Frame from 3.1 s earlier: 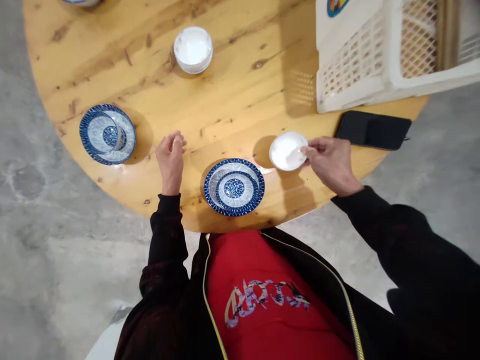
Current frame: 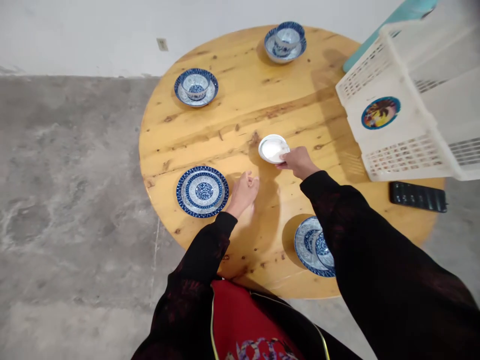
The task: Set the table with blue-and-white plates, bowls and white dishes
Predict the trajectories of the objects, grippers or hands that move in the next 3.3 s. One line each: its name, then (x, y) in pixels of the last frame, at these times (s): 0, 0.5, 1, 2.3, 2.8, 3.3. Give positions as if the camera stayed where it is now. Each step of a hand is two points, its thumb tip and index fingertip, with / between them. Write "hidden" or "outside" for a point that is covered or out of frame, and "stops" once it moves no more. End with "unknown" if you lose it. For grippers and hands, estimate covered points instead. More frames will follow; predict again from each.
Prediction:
small white dish with floral print: (274, 150) (270, 173) (293, 186) (237, 221) (232, 224) (232, 225)
small plain white dish: (274, 148) (270, 168) hidden (166, 222) (149, 197) (162, 193)
left hand: (256, 179)/(253, 173) (257, 161)/(258, 164) unknown
right hand: (273, 155)/(277, 153) (273, 174)/(269, 171) (293, 187)/(294, 186) (245, 224)/(245, 223) (239, 231)/(240, 227) (239, 233)/(240, 230)

